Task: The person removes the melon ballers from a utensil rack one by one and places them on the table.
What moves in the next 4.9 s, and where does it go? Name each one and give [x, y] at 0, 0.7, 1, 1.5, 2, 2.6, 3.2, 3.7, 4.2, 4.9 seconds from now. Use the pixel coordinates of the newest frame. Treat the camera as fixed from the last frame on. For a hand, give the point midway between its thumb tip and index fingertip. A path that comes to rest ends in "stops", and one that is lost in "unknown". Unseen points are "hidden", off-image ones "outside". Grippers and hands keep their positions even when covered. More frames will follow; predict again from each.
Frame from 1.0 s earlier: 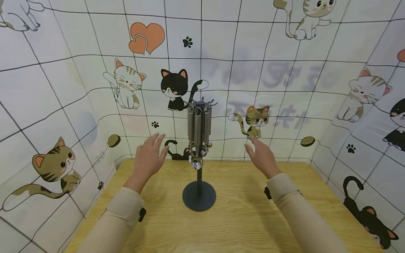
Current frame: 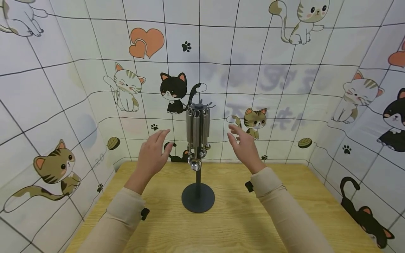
left hand: [173, 136] [178, 134] [179, 134] [181, 132] [188, 131] [189, 131] [191, 127] [193, 127] [191, 124] [191, 123]
right hand: [230, 130] [220, 118] [219, 112] [216, 107] [212, 106] [211, 107] [212, 107] stops

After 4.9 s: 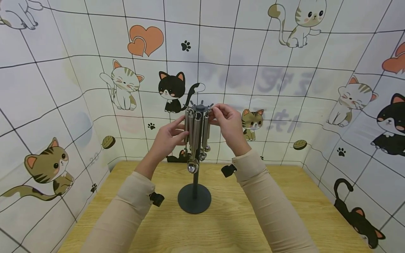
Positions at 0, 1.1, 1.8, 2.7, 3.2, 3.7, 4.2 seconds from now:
small steel melon baller: [187, 131] [181, 130] [173, 133] [155, 143] [149, 152] [143, 155] [140, 162]
left hand: [190, 123] [184, 120] [176, 126] [158, 136] [151, 143] [145, 148] [142, 154]

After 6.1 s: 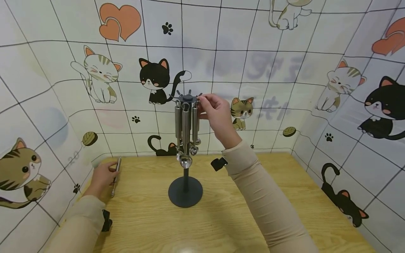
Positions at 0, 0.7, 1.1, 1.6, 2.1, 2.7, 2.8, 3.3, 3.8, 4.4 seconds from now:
left hand: [119, 168] [118, 173] [117, 174] [117, 174] [115, 174] [121, 159] [127, 154] [147, 140] [159, 134] [174, 125]

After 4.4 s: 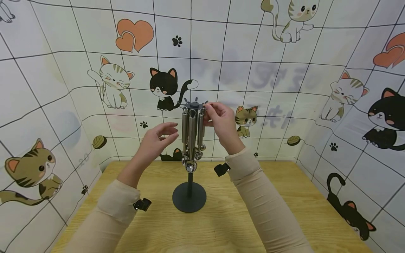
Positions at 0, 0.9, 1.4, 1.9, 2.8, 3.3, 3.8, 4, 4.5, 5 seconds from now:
medium steel melon baller: [185, 137] [186, 137] [185, 137] [184, 137] [179, 137] [172, 140] [167, 144] [165, 146] [162, 151] [157, 155]
left hand: [181, 130] [190, 125] [188, 125] [187, 124] [181, 123] [174, 127] [169, 132] [167, 134] [164, 139] [160, 143]

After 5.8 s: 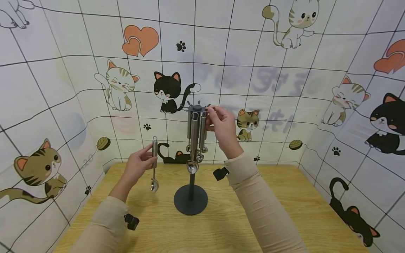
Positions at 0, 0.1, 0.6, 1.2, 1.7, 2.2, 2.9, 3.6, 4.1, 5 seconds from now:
medium steel melon baller: [155, 163] [154, 164] [153, 168] [147, 174] [145, 173] [143, 176] [139, 179] [134, 179] stops
left hand: [157, 150] [156, 151] [154, 156] [149, 162] [146, 165] [145, 169] [140, 176] [138, 181] [138, 180] [133, 175]

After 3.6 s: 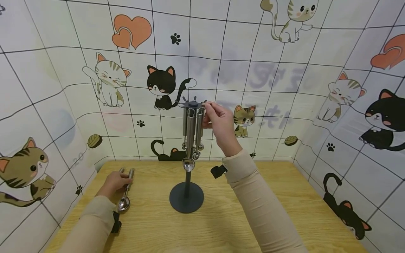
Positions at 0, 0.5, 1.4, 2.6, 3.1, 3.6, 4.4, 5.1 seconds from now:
left hand: [132, 179] [132, 179] [127, 174] [168, 145] [188, 132] [196, 132] stops

